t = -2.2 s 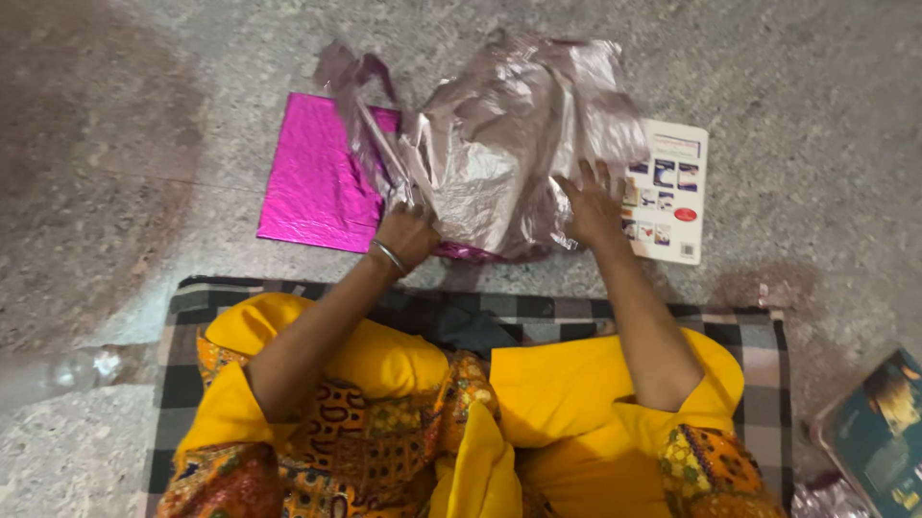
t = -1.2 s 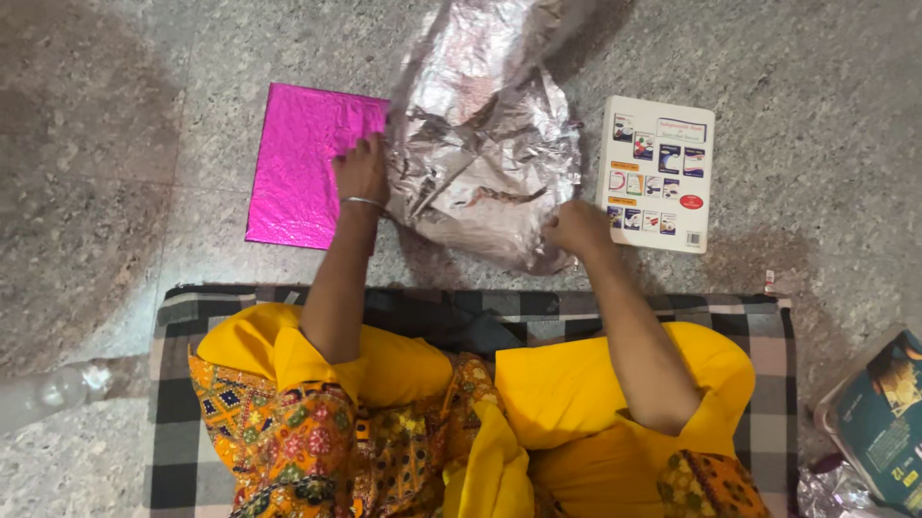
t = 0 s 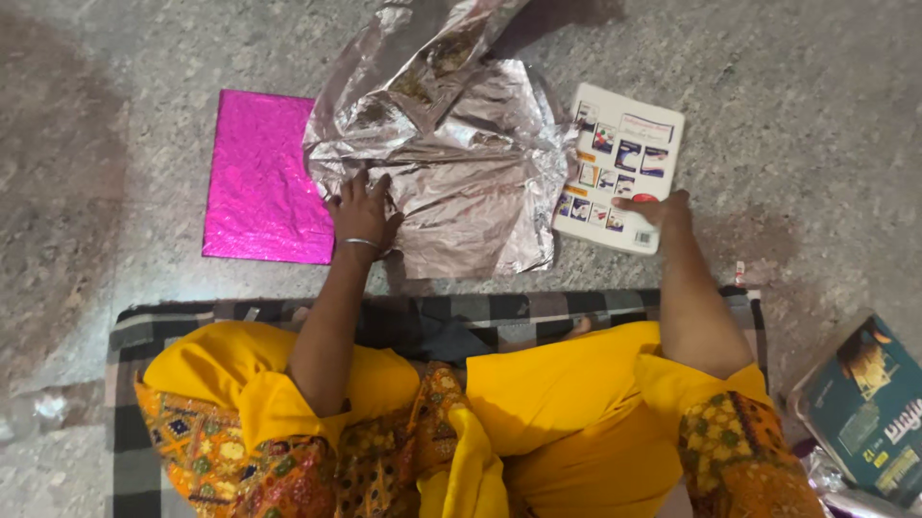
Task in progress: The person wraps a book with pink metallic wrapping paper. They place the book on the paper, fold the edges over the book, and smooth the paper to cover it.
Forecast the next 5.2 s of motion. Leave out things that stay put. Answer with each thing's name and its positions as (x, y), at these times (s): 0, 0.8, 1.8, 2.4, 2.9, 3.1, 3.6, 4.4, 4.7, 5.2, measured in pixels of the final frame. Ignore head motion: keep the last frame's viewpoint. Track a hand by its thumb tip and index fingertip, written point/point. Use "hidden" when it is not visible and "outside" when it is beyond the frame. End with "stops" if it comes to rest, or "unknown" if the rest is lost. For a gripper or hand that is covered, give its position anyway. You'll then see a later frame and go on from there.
pink and silver metallic wrapping sheet: (439, 151) (428, 146) (447, 98) (461, 108) (456, 136) (454, 137) (455, 130) (466, 123) (462, 126) (458, 125)
blue and white paperback book: (619, 168) (612, 107) (455, 179) (467, 187) (469, 210) (471, 204) (468, 199) (476, 193) (473, 202) (476, 193)
left hand: (400, 215)/(384, 173) (423, 238)/(403, 201) (389, 199)/(399, 184) (337, 180)/(332, 170) (336, 218)/(328, 212) (336, 228)/(317, 212) (445, 291)/(446, 264) (448, 291)/(441, 286) (445, 274)/(445, 269) (384, 247)/(381, 246)
right hand: (618, 201)/(670, 197) (579, 192)/(574, 161) (559, 199)/(519, 202) (506, 219)/(507, 208) (508, 241)/(504, 236) (509, 236)/(510, 229) (505, 229)/(500, 230) (505, 236)/(503, 259) (486, 293)/(497, 269) (481, 289)/(487, 277)

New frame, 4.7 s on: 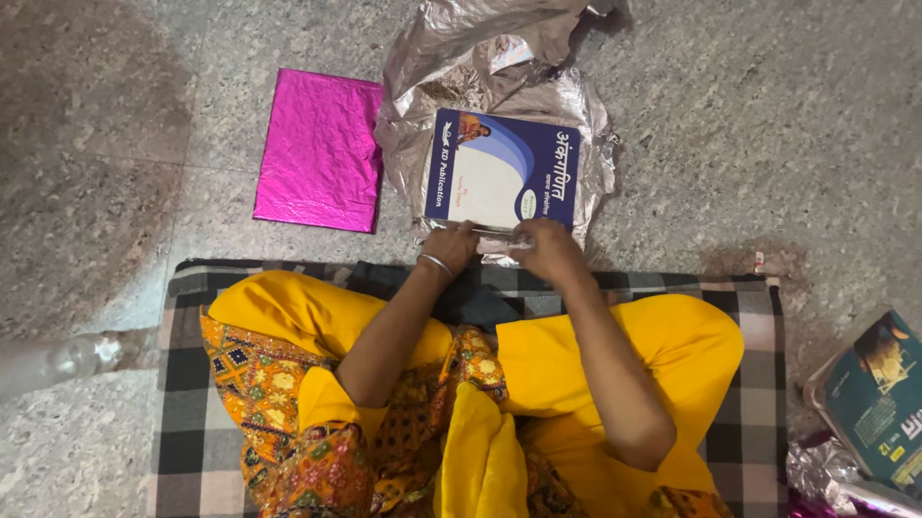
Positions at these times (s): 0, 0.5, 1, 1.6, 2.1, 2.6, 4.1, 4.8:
pink and silver metallic wrapping sheet: (497, 101) (493, 98) (491, 110) (487, 122) (484, 125) (484, 115) (484, 115) (474, 149)
blue and white paperback book: (503, 173) (505, 165) (504, 179) (497, 188) (498, 196) (501, 188) (490, 185) (480, 227)
left hand: (472, 242)/(471, 238) (419, 208)/(416, 207) (458, 246)/(456, 211) (450, 242)/(462, 236) (453, 216)/(445, 209) (486, 217)/(501, 195) (491, 241)/(510, 217) (451, 119)/(423, 77)
right hand: (511, 255)/(522, 235) (505, 256)/(511, 246) (520, 232)/(521, 226) (550, 255)/(544, 248) (546, 225)/(549, 213) (532, 209)/(548, 200) (540, 201)/(553, 158) (529, 262)/(519, 240)

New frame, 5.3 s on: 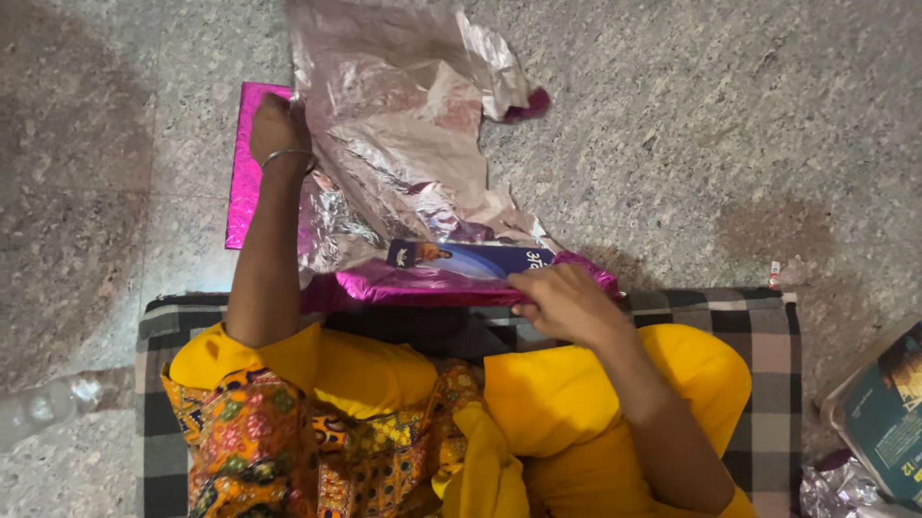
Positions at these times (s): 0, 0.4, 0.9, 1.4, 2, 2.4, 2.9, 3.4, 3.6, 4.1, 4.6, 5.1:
pink and silver metallic wrapping sheet: (418, 173) (422, 189) (446, 184) (470, 161) (521, 148) (512, 167) (518, 170) (543, 160) (535, 165) (567, 172) (563, 293) (553, 320)
blue and white paperback book: (473, 270) (446, 229) (456, 220) (472, 205) (447, 208) (443, 216) (452, 215) (464, 220) stops
left hand: (301, 104)/(284, 105) (287, 197)/(291, 207) (443, 269)/(437, 270) (483, 236)/(460, 219) (482, 248)/(496, 216) (427, 243)/(423, 214) (431, 241)/(425, 228) (451, 227)/(439, 217) (488, 203)/(465, 169) (516, 209)/(502, 131) (511, 460)/(535, 453) (405, 490)/(410, 466)
right hand: (522, 306)/(511, 283) (524, 235)/(523, 221) (521, 198)/(514, 170) (554, 199)/(540, 169) (504, 307)/(501, 292) (553, 213)/(556, 192) (634, 182)/(643, 176) (698, 150)/(677, 153) (670, 178)/(662, 171) (749, 194)/(737, 173) (758, 271)/(756, 271) (772, 316)/(738, 308)

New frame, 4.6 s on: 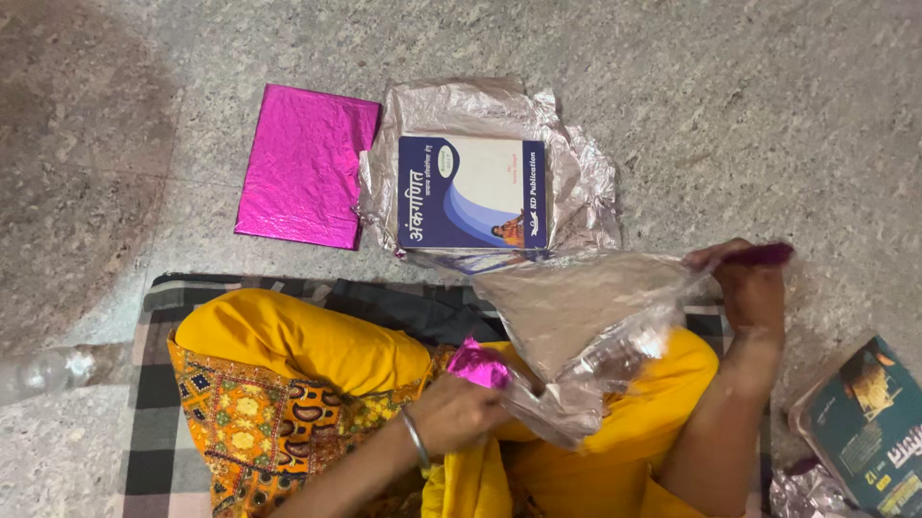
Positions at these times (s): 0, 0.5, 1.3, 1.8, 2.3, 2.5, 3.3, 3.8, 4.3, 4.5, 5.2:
pink and silver metallic wrapping sheet: (547, 273) (541, 281) (564, 177) (510, 246) (487, 248) (437, 249) (450, 166) (472, 166) (485, 198) stops
blue and white paperback book: (473, 193) (473, 193) (470, 179) (486, 147) (486, 147) (486, 147) (487, 129) (493, 113) (493, 113) (493, 113) (484, 111)
left hand: (498, 419)/(520, 412) (404, 427)/(408, 407) (442, 234)/(386, 195) (418, 319)/(474, 266) (467, 245)/(463, 191) (275, 241)/(261, 192) (10, 154)/(8, 182) (412, 199)/(418, 100) (375, 302)/(377, 284) (391, 238)/(388, 205) (461, 229)/(461, 209)
right hand: (714, 261)/(712, 262) (723, 283)/(696, 282) (691, 276)/(708, 215) (483, 400)/(489, 383) (450, 416)/(444, 377) (440, 392)/(429, 372) (510, 206)/(493, 171) (483, 234)/(478, 222) (522, 238)/(513, 228) (547, 165)/(564, 152) (523, 140)/(547, 108)

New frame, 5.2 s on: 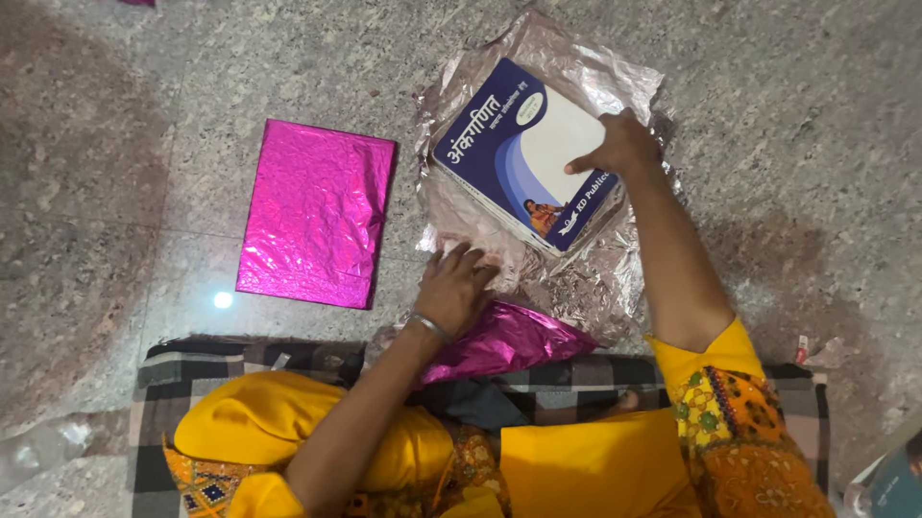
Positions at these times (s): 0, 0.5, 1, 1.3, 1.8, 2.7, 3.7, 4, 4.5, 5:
pink and silver metallic wrapping sheet: (521, 252) (515, 268) (511, 254) (518, 243) (526, 226) (532, 254) (485, 291) (483, 280) (483, 321) (457, 328)
blue and white paperback book: (527, 155) (549, 157) (583, 186) (637, 178) (537, 330) (529, 337) (476, 388) (474, 368) (479, 320) (453, 388)
left hand: (491, 295)/(493, 269) (483, 240)/(476, 201) (479, 242)/(455, 195) (480, 229)/(447, 183) (463, 315)/(441, 277) (437, 407)/(440, 368) (481, 464)/(497, 453) (496, 465)/(513, 455) outside outside
right hand: (571, 178)/(602, 134) (598, 176)/(613, 145) (632, 200)/(634, 182) (677, 196)/(684, 179) (603, 352)/(600, 329) (550, 383)/(531, 368) (530, 499)/(517, 421) (528, 442)/(515, 400) (522, 425)/(487, 372) (538, 386)/(515, 360)

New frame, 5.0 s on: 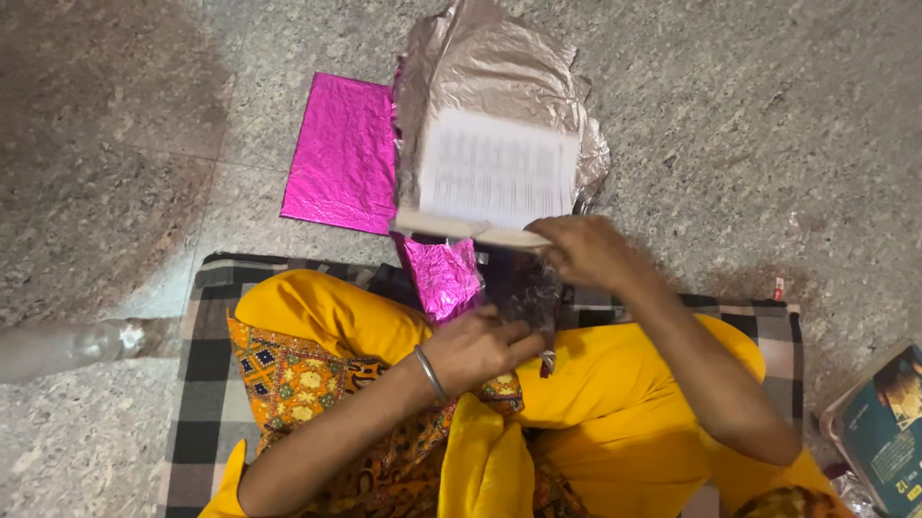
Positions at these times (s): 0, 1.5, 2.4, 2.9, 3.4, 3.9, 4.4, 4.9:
pink and silver metallic wrapping sheet: (490, 158) (529, 148) (516, 139) (522, 140) (494, 134) (499, 138) (491, 140) (485, 143)
blue and white paperback book: (483, 223) (516, 161) (518, 164) (534, 132) (526, 154) stops
left hand: (514, 361)/(541, 343) (440, 167)/(432, 169) (365, 24)/(366, 24) (453, 217)/(461, 176) (441, 185)/(431, 178) (471, 150)/(460, 115) (576, 196)/(588, 154) (554, 173)/(555, 159)
right hand: (546, 252)/(528, 232) (563, 188)/(565, 174) (573, 199)/(573, 192) (579, 192)/(578, 166) (570, 170)/(567, 158) (593, 167)/(605, 160) (593, 172)/(600, 173) (595, 168)/(604, 170)

